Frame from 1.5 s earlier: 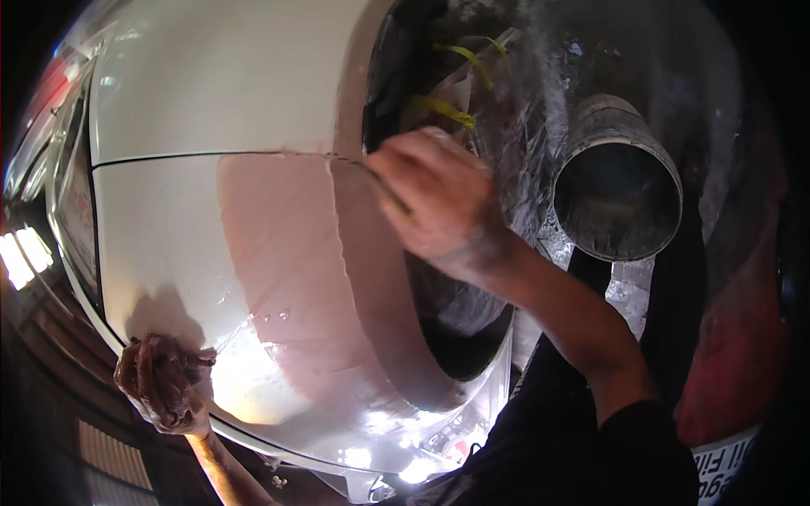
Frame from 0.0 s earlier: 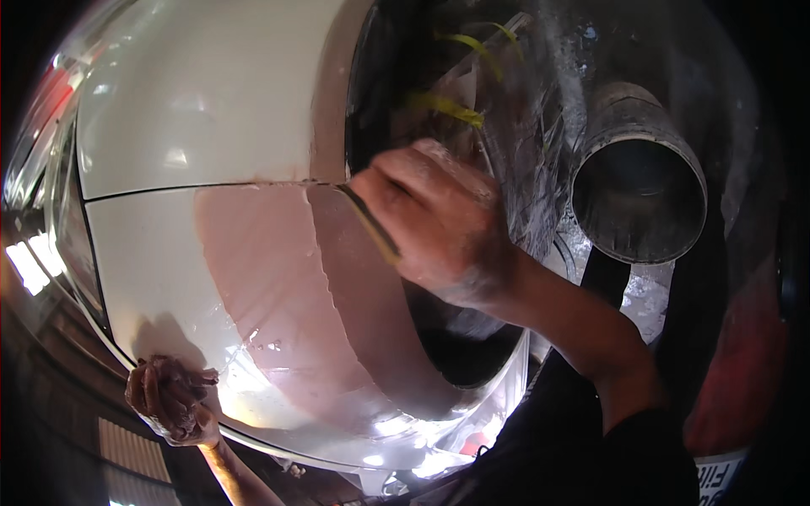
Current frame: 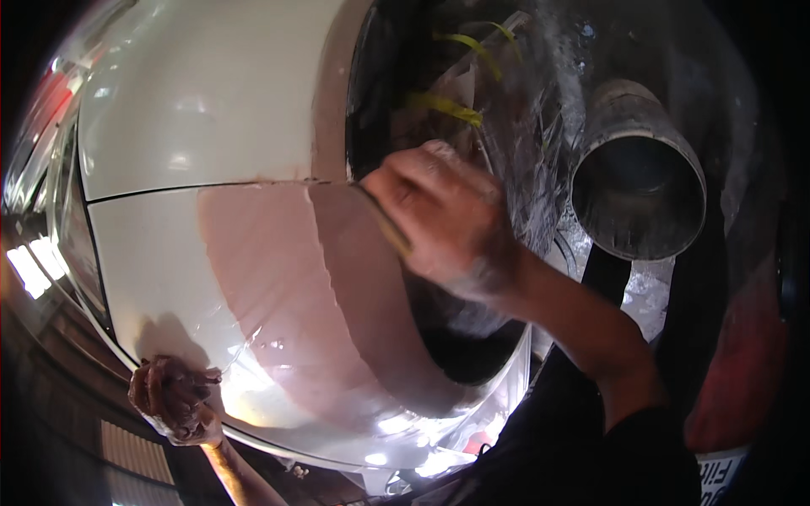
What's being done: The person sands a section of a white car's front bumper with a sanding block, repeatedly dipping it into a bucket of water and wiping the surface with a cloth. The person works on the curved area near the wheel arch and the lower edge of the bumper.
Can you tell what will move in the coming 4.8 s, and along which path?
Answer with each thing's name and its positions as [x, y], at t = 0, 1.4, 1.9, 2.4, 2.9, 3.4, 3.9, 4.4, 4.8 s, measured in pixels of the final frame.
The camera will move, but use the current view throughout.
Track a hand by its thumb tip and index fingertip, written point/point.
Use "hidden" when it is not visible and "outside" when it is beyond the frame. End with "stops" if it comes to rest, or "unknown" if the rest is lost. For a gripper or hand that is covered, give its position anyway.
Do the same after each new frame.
small sanding pad: [385, 221] [376, 216] [380, 208] [366, 206] [385, 211] [424, 201] [358, 231] [356, 231] [366, 227]
left hand: [186, 389]/[154, 369] [180, 386]/[154, 360] [176, 379]/[158, 361] [181, 386]/[156, 362] [184, 372]/[157, 351] [174, 371]/[153, 352] [179, 383]/[148, 358] [178, 385]/[152, 362] [178, 388]/[145, 363]
right hand: [384, 194]/[382, 180] [391, 211]/[378, 188] [388, 218]/[389, 197] [379, 214]/[366, 185] [398, 232]/[385, 189] [454, 235]/[429, 193] [384, 241]/[360, 213] [384, 238]/[365, 209] [383, 239]/[370, 213]

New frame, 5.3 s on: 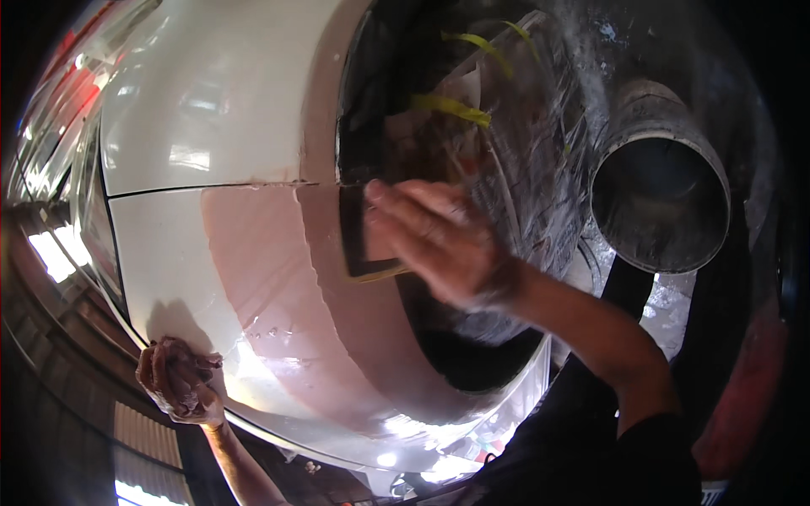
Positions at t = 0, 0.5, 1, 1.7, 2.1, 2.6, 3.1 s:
pink cloth: [184, 377] [180, 373] [195, 362] [191, 364] [190, 366] [196, 351] [254, 406]
small sanding pad: [370, 233] [469, 179] [410, 226] [399, 203] [410, 298] [417, 228] [433, 329]
left hand: [182, 368]/[159, 347] [181, 361]/[157, 343] [205, 362]/[174, 324] [203, 365]/[170, 330] [194, 354]/[170, 332] [203, 341]/[173, 320] [256, 390]/[233, 394]
right hand: [368, 249]/[357, 217] [461, 236]/[451, 179] [408, 263]/[402, 257] [413, 273]/[398, 265] [405, 287]/[391, 269] [419, 280]/[403, 264] [427, 309]/[401, 285]

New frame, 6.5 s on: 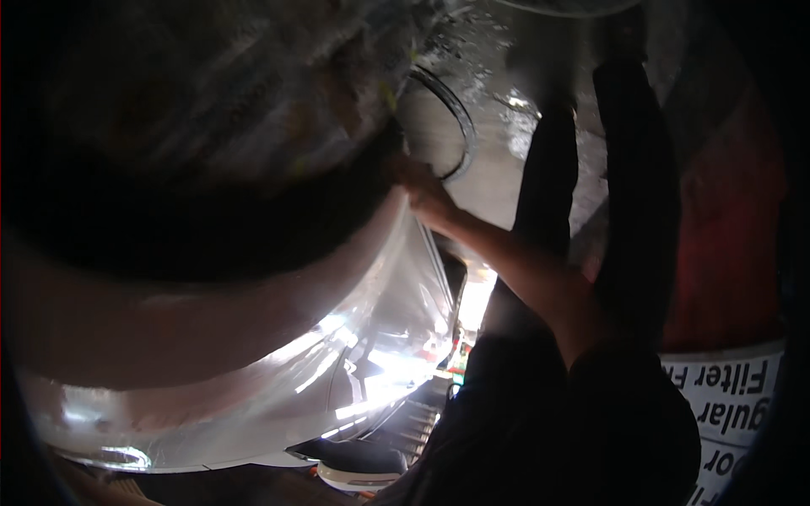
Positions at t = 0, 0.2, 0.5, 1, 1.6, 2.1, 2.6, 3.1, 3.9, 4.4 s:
right hand: [403, 178]/[394, 166] [428, 167]/[405, 139] [264, 251]/[245, 217] unknown

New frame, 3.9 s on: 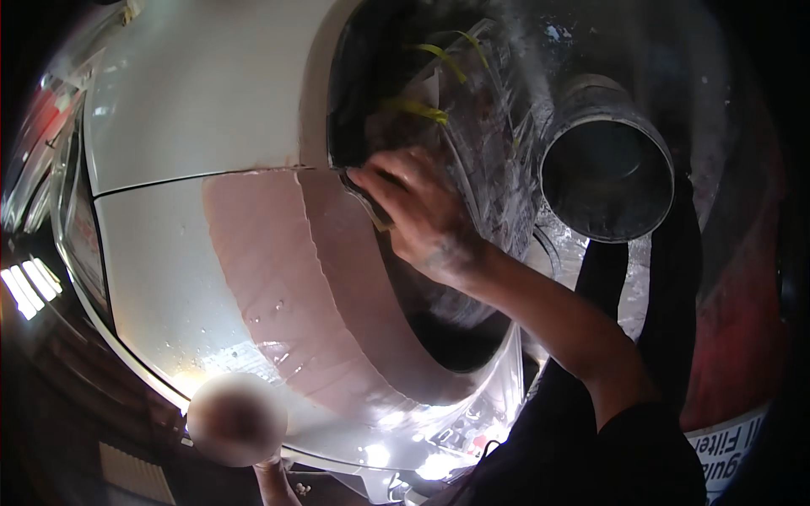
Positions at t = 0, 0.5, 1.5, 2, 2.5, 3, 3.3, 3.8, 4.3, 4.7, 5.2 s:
pink cloth: hidden hidden [238, 414] [246, 417] [240, 414] [404, 342] [505, 282] [395, 473] [362, 452] [356, 463] [477, 493]
small sanding pad: [366, 201] [368, 282] [350, 187] [381, 233] [409, 198] [600, 249] [614, 202] hidden hidden hidden hidden
long wooden sanding block: hidden hidden hidden hidden hidden hidden hidden [286, 463] [286, 432] [297, 489] outside
left hand: [261, 426]/[217, 408] [249, 417]/[213, 403] [245, 413]/[209, 398] [254, 409]/[216, 397] [252, 402]/[227, 391] [397, 172]/[394, 147] [505, 286]/[508, 264] [399, 474]/[389, 475] [328, 452]/[324, 436] [322, 465]/[313, 439] outside/[449, 474]
right hand: [390, 202]/[353, 171] [384, 289]/[366, 256] [377, 225]/[362, 180] [376, 220]/[374, 228] [402, 156]/[422, 173] [600, 230]/[596, 226] [614, 207]/[615, 181] [395, 421]/[367, 414] [303, 423]/[287, 414] [342, 480]/[301, 474] outside/[468, 502]

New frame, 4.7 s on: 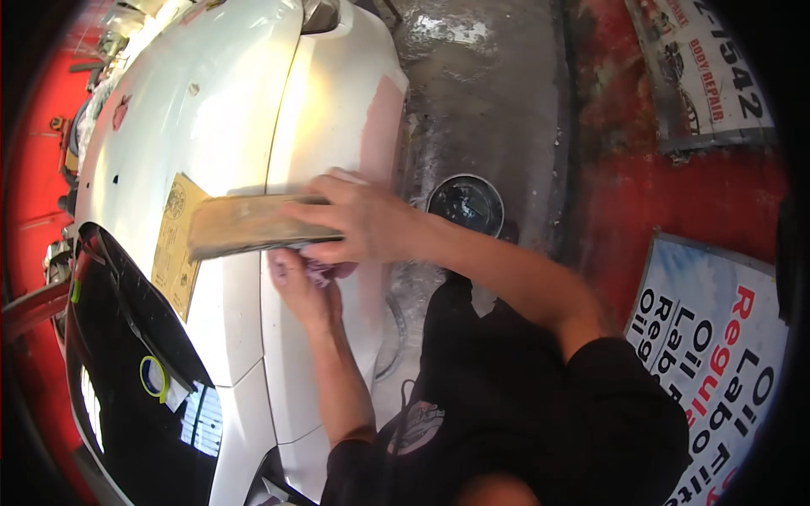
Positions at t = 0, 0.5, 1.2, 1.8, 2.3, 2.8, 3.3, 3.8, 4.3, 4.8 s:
pink cloth: [316, 267] [461, 235] [465, 250] [448, 215] [453, 225] [262, 157] [260, 156] [243, 159] [252, 152] [243, 160]
long wooden sanding block: [266, 225] [451, 190] [485, 212] [478, 229] [472, 240] [392, 141] [385, 168] [381, 163] [398, 123] [385, 174]
left hand: [278, 251]/[283, 223] [460, 205]/[447, 189] [458, 219]/[461, 213] [455, 219]/[454, 217] [459, 232]/[453, 228] [261, 175]/[272, 139] [253, 182]/[261, 145] [248, 177]/[249, 139] [249, 171]/[257, 134] [242, 176]/[248, 140]
right hand: [316, 252]/[287, 209] [485, 199]/[473, 159] [486, 190]/[477, 191] [467, 214]/[474, 216] [465, 227]/[471, 222] [380, 134]/[400, 118] [377, 158]/[393, 137] [374, 150]/[392, 127] [383, 115]/[401, 102] [372, 153]/[391, 132]

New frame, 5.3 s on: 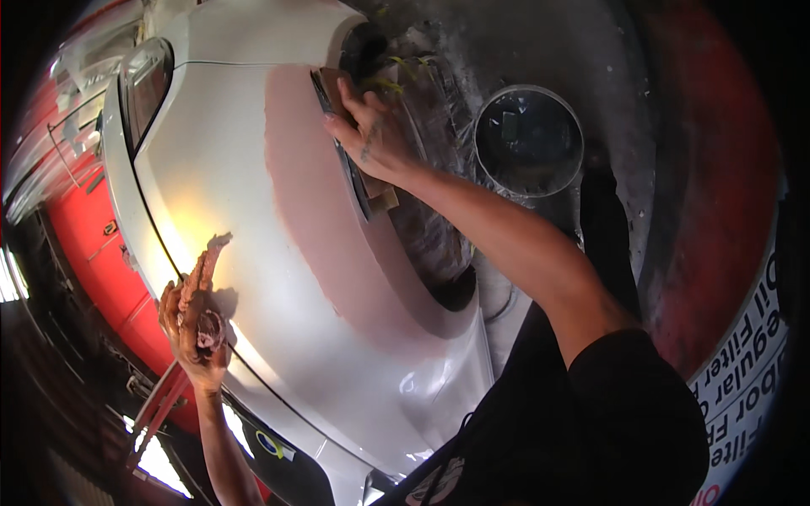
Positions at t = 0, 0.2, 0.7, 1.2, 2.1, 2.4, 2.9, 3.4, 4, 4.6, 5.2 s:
pink cloth: [206, 314] [206, 316] [212, 316] [214, 317] [212, 319] [212, 323] [212, 322] [212, 323] [201, 299] [240, 362] hidden
long wooden sanding block: [353, 143] [356, 160] [362, 147] [370, 145] [357, 181] [356, 186] [346, 183] [361, 174] [388, 149] [419, 273] [409, 160]
left hand: [218, 325]/[195, 292] [217, 325]/[196, 293] [224, 326]/[202, 293] [225, 330]/[205, 292] [222, 332]/[202, 295] [224, 335]/[202, 300] [222, 334]/[200, 298] [223, 330]/[200, 294] [214, 309]/[191, 276] [251, 370]/[231, 352] [239, 370]/[229, 370]
right hand: [331, 143]/[348, 96] [332, 138]/[355, 100] [336, 121]/[362, 91] [340, 116]/[354, 96] [334, 123]/[352, 97] [335, 135]/[352, 102] [327, 135]/[349, 98] [345, 153]/[361, 108] [360, 158]/[369, 112] [391, 238]/[391, 190] [393, 172]/[398, 127]

